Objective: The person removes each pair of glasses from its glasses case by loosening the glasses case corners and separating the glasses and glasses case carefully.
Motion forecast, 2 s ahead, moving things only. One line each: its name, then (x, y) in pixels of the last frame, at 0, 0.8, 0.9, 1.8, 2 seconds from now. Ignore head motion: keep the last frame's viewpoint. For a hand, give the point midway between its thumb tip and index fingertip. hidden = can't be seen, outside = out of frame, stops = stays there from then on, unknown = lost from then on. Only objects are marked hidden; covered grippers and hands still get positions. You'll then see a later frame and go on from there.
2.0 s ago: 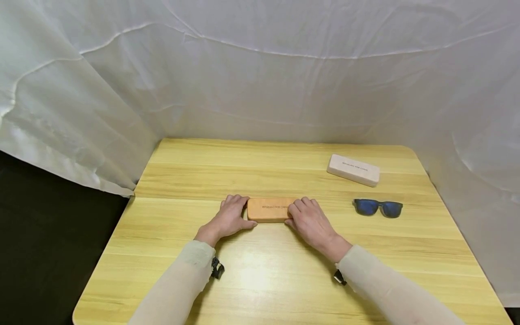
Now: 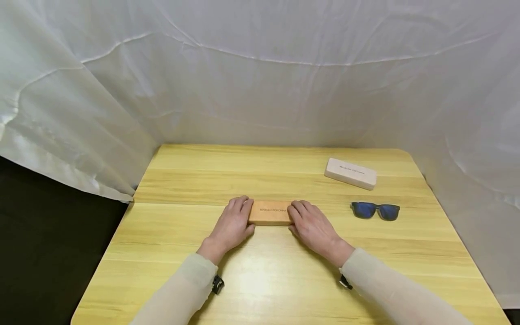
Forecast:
orange glasses case: (271, 212) (272, 213) (272, 213) (253, 185) (248, 180)
left hand: (255, 212) (257, 211) (257, 212) (238, 186) (234, 181)
right hand: (291, 217) (291, 213) (291, 213) (271, 186) (266, 179)

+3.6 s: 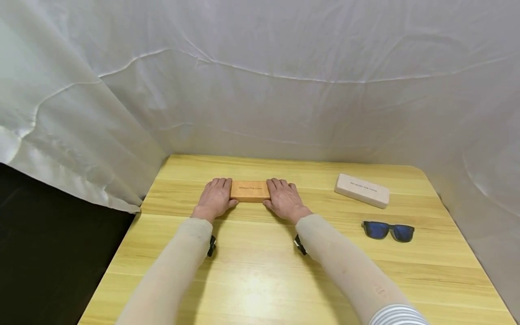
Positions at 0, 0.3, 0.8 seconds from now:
left hand: (236, 191) (237, 190) (257, 195)
right hand: (267, 191) (269, 191) (281, 192)

